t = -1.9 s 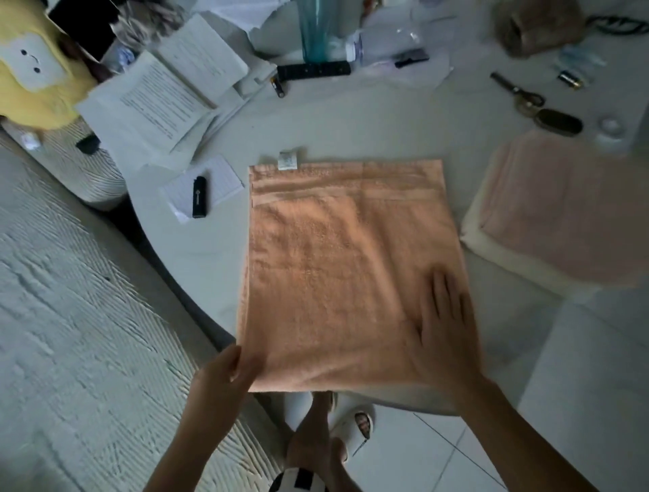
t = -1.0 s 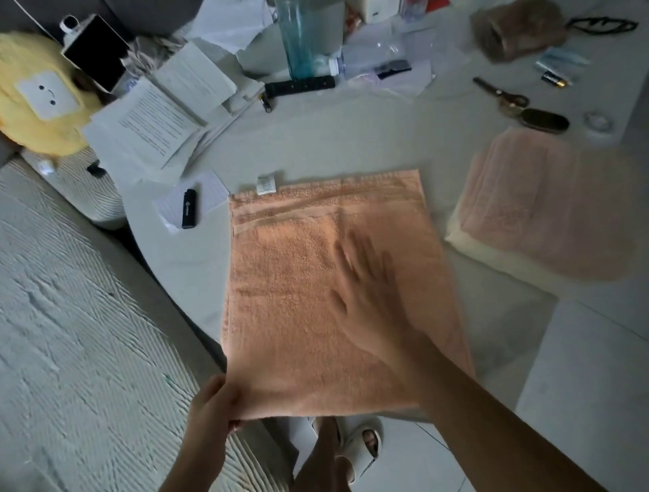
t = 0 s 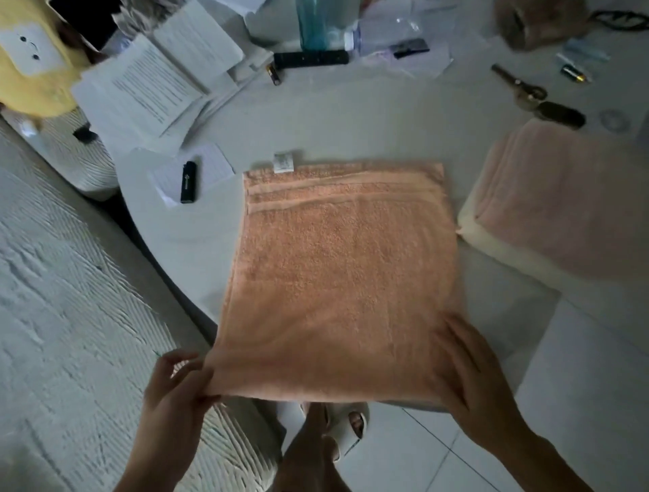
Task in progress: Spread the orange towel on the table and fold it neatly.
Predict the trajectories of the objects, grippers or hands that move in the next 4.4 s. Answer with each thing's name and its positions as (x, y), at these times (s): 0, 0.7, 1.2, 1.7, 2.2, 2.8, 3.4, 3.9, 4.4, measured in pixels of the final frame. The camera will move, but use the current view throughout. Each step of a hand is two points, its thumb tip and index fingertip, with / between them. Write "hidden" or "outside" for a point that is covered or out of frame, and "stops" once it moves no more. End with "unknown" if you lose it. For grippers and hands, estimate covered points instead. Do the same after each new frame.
orange towel: (343, 282) (355, 265) (344, 220) (338, 200) (330, 210) (340, 227) (380, 246) (395, 254) (383, 296)
left hand: (206, 374)/(202, 364) (222, 297)/(227, 287) (249, 162)/(261, 159) (244, 158)/(253, 137) (289, 221)/(271, 186) (277, 218)/(259, 212) (311, 312)/(314, 253) (337, 326)/(342, 280) (361, 302)/(357, 287)
right hand: (428, 367)/(430, 328) (491, 335)/(487, 334) (425, 156)/(431, 154) (436, 145)/(433, 128) (388, 178)/(410, 150) (276, 339)/(279, 294) (436, 289)/(432, 281) (415, 341)/(421, 296) (419, 266)/(407, 259)

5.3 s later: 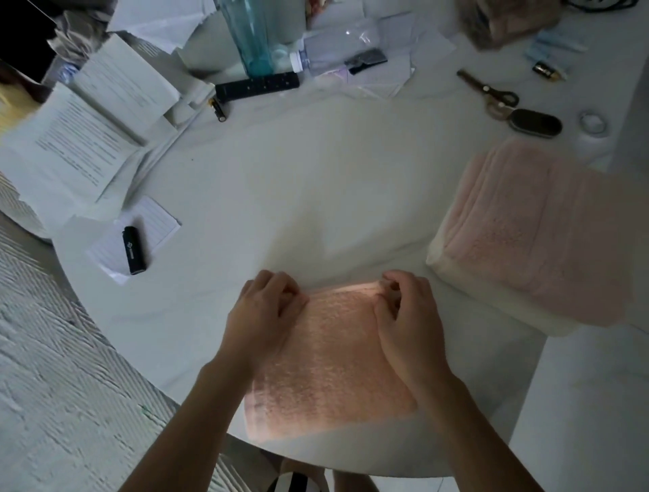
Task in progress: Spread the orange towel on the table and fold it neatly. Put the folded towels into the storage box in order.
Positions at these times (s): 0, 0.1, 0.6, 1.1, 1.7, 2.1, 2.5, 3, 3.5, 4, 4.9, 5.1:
orange towel: (333, 360) (328, 362) (322, 385) (571, 188) (539, 236) outside outside outside outside outside outside outside
pink towel: (542, 231) (542, 231) (542, 231) (542, 231) (478, 319) (628, 310) outside outside outside outside outside outside
cream white towel: (492, 299) (492, 299) (492, 299) hidden hidden hidden outside outside outside outside outside outside
left hand: (302, 297)/(297, 296) (294, 302)/(286, 297) (286, 381)/(278, 394) (473, 144)/(435, 114) (518, 214)/(457, 244) outside outside outside outside outside outside outside
right hand: (381, 295)/(383, 276) (381, 308)/(394, 288) (381, 377)/(385, 396) outside (616, 249)/(572, 262) outside outside outside outside outside outside outside

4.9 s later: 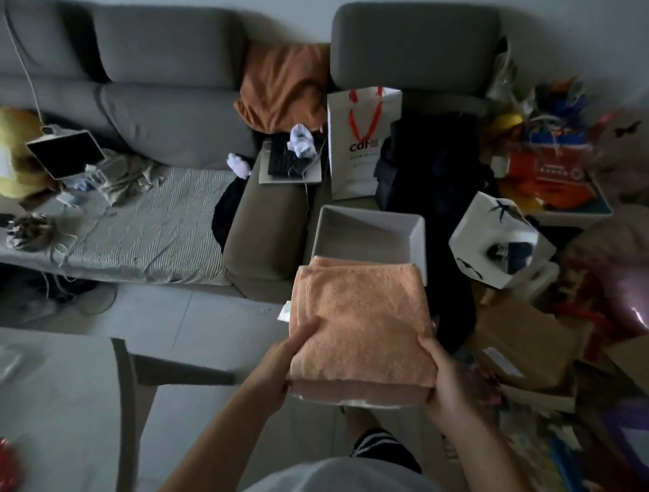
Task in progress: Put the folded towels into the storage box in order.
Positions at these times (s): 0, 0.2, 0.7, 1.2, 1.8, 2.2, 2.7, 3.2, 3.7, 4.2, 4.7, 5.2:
orange towel: (361, 323) (349, 253) (282, 191) (266, 200) (290, 183) (346, 254) (343, 263) (351, 257) (345, 258) (342, 243) stops
pink towel: (358, 392) (353, 324) (294, 256) (272, 257) (239, 227) (239, 227) (239, 227) (239, 227) (239, 227) (263, 229) (269, 220) (384, 254)
cream white towel: (355, 405) (354, 329) hidden hidden hidden (293, 218) stops
left hand: (322, 325)/(325, 336) (316, 251)/(318, 273) (257, 182)/(263, 204) (246, 197)/(235, 210) (265, 174)/(268, 183) (333, 263)/(333, 247) (337, 272)/(340, 264) (333, 266)/(337, 263) (335, 269)/(342, 259) (255, 206)/(241, 199) (252, 191)/(245, 197) (356, 242)/(354, 239)
right hand: (415, 336)/(397, 336) (392, 255)/(382, 260) (316, 188)/(309, 198) (288, 198)/(292, 202) (309, 194)/(311, 189) (368, 260)/(372, 265) (357, 263)/(366, 272) (365, 263)/(369, 267) (361, 260)/(368, 264) (291, 202)/(292, 209) (285, 198)/(286, 205) (394, 253)/(394, 248)

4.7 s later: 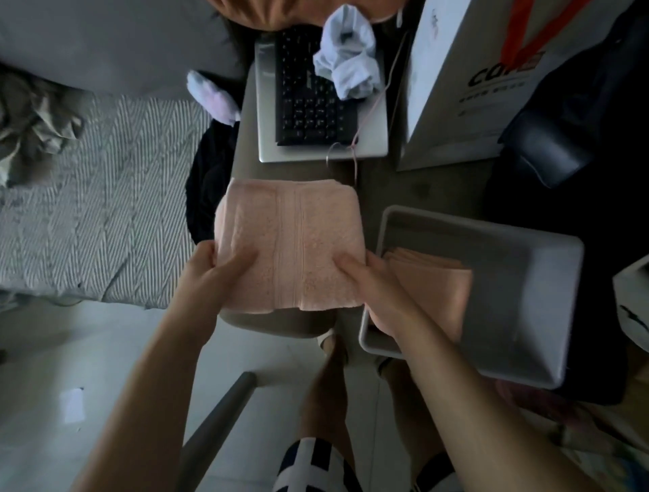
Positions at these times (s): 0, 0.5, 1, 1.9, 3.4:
pink towel: (290, 246) (499, 307) (504, 312) (501, 311) (507, 308)
cream white towel: (337, 246) (337, 246) (337, 246) (337, 246) (336, 260)
left hand: (255, 249)/(241, 247) (468, 320)/(457, 300) (471, 328)/(473, 303) (440, 321)/(440, 286) (302, 279)/(299, 271)
right hand: (332, 255)/(331, 253) (541, 346)/(539, 330) (488, 326)/(485, 303) (464, 335)/(476, 298) (381, 279)/(375, 276)

